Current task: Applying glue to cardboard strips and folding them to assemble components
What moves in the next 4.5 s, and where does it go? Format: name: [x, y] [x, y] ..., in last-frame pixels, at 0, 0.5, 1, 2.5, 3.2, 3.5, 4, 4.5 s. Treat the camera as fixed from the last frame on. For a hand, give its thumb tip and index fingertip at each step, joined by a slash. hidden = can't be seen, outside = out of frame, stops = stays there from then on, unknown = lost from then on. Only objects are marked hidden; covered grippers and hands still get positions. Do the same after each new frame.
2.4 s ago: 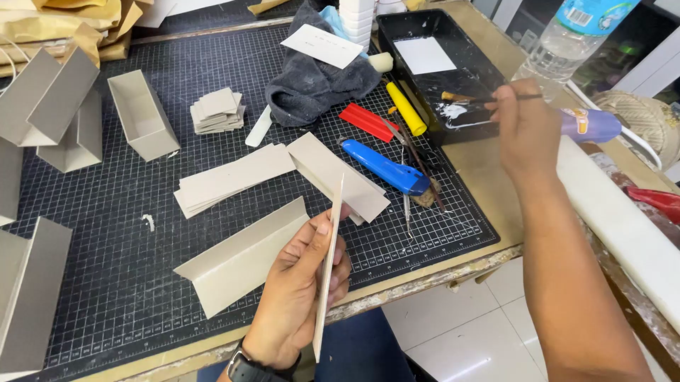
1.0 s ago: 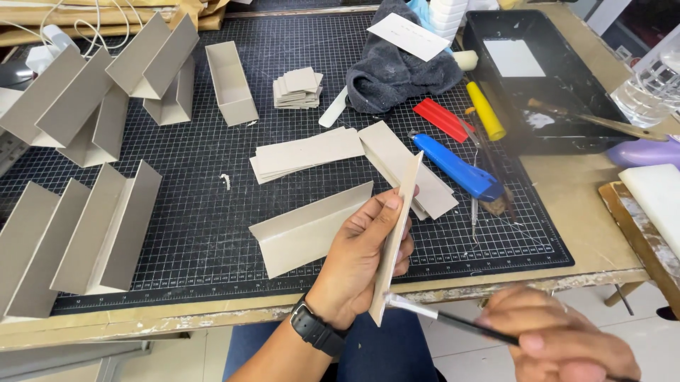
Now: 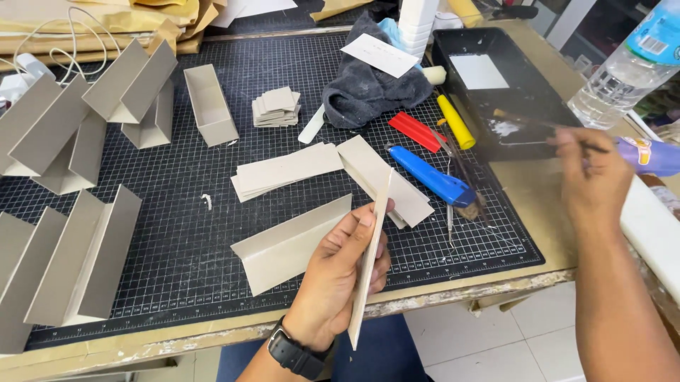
long grey cardboard strip: [371, 258] [381, 250] [354, 307] [306, 258] stops
thin black glue brush: [561, 138] [550, 147] stops
left hand: [371, 217]/[393, 207] [371, 216]/[382, 196] [328, 283]/[358, 286] [250, 283]/[249, 287] stops
right hand: [564, 133]/[559, 136] [558, 234]/[572, 223] [395, 288]/[383, 285] [367, 232]/[365, 229] stops

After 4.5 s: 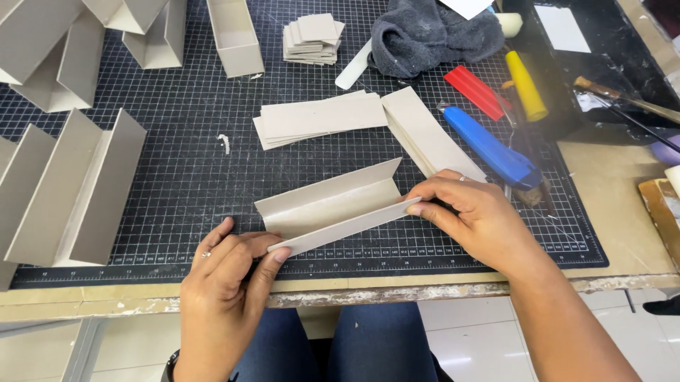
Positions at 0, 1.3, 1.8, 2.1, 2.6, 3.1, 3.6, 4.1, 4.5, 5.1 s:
left hand: [280, 253]/[280, 253] [278, 250]/[274, 257] [278, 250]/[276, 254] [279, 251]/[276, 251] [280, 252]/[277, 247] [272, 257]/[279, 235] [273, 258]/[278, 232] [273, 258]/[278, 230] stops

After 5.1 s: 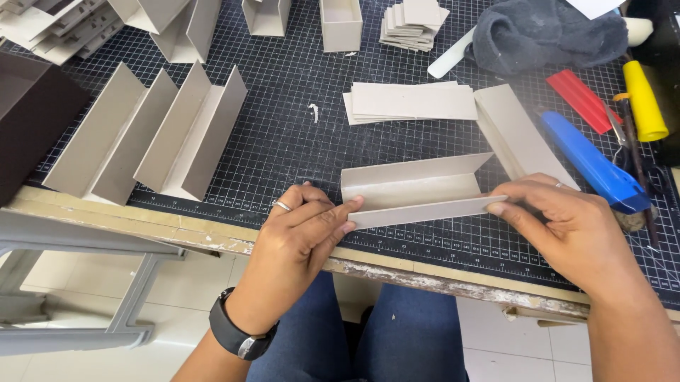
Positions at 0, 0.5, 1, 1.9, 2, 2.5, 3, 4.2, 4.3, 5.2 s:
long grey cardboard strip: [426, 213] [426, 213] [427, 214] [447, 208] [450, 206] [454, 207] [452, 209] [363, 219] stops
left hand: [352, 226]/[360, 197] [348, 228]/[356, 194] [342, 228]/[354, 195] [420, 209]/[447, 172] [420, 206]/[453, 171] [419, 210]/[458, 173] [420, 211]/[457, 172] [468, 204]/[501, 153] [468, 202]/[502, 153] [464, 199]/[502, 150]
right hand: [498, 211]/[490, 200] [497, 211]/[490, 200] [499, 213]/[489, 201] [494, 210]/[488, 198] [495, 209]/[487, 199] [494, 210]/[488, 195] [494, 209]/[488, 198] [484, 214]/[488, 209] [485, 214]/[488, 209] [497, 207]/[498, 195]

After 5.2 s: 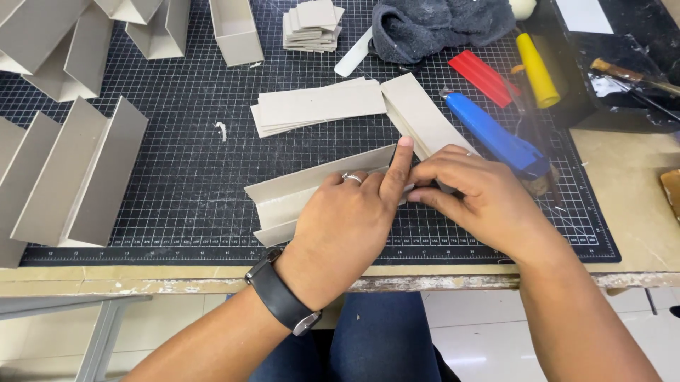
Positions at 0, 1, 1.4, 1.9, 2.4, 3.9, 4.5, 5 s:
long grey cardboard strip: [285, 231] [291, 228] [277, 232] [334, 217] stops
left hand: [382, 195]/[404, 142] [389, 182]/[421, 123] [368, 200]/[414, 134] [277, 238]/[301, 201] [245, 249]/[278, 220] [253, 256]/[270, 223] stops

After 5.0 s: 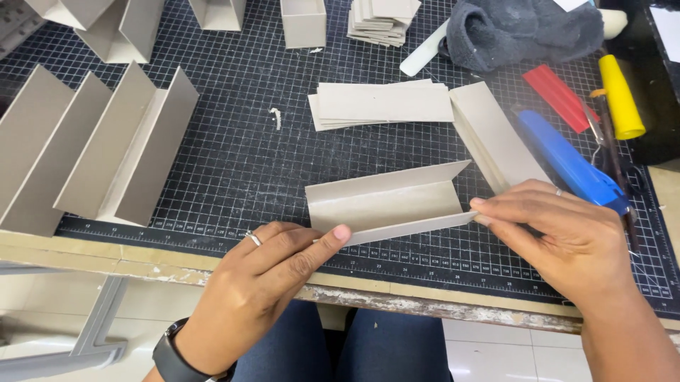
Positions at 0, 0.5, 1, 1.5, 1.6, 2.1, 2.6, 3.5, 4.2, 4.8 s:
long grey cardboard strip: [398, 229] [400, 229] [400, 230] [401, 231] [401, 231] [398, 233] [382, 235] stops
left hand: [316, 261]/[339, 230] [309, 260]/[340, 231] [309, 258]/[340, 230] [312, 259]/[340, 229] [311, 260]/[340, 230] [315, 262]/[341, 231] [319, 263]/[341, 231] [396, 181]/[397, 186] [399, 175]/[334, 193] [397, 173]/[335, 191]
right hand: [480, 221]/[478, 210] [480, 222]/[479, 206] [482, 223]/[481, 208] [484, 222]/[480, 207] [484, 223]/[480, 207] [447, 233]/[447, 214] [427, 238]/[399, 224] [432, 243]/[401, 229] [427, 242]/[402, 228] [427, 243]/[402, 229]

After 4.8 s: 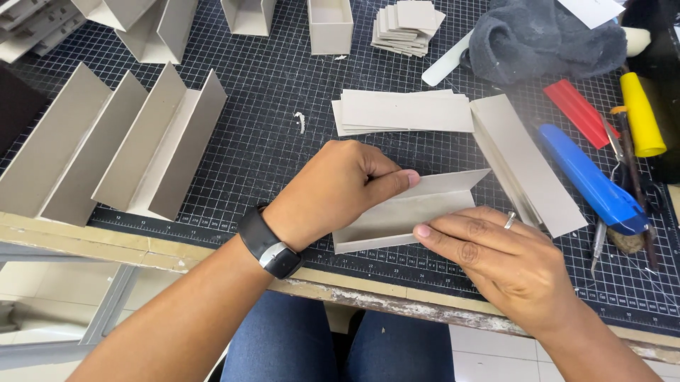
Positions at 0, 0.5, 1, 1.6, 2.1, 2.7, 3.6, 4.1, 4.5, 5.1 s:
long grey cardboard strip: [403, 240] [403, 239] [403, 240] [404, 241] [406, 240] [405, 240] [415, 236] stops
left hand: [418, 177]/[358, 192] [419, 178]/[357, 191] [418, 177]/[358, 193] [418, 177]/[354, 189] [384, 190]/[394, 157] [333, 254]/[366, 236] [343, 259]/[364, 232] [343, 257]/[362, 233] [346, 256]/[363, 232] [330, 255]/[365, 233]
right hand: [446, 246]/[422, 231] [447, 248]/[421, 231] [445, 247]/[421, 231] [449, 248]/[423, 234] [449, 247]/[423, 232] [442, 247]/[422, 232] [490, 234]/[473, 221] [502, 230]/[477, 217] [503, 232]/[475, 219] [500, 235]/[476, 221]

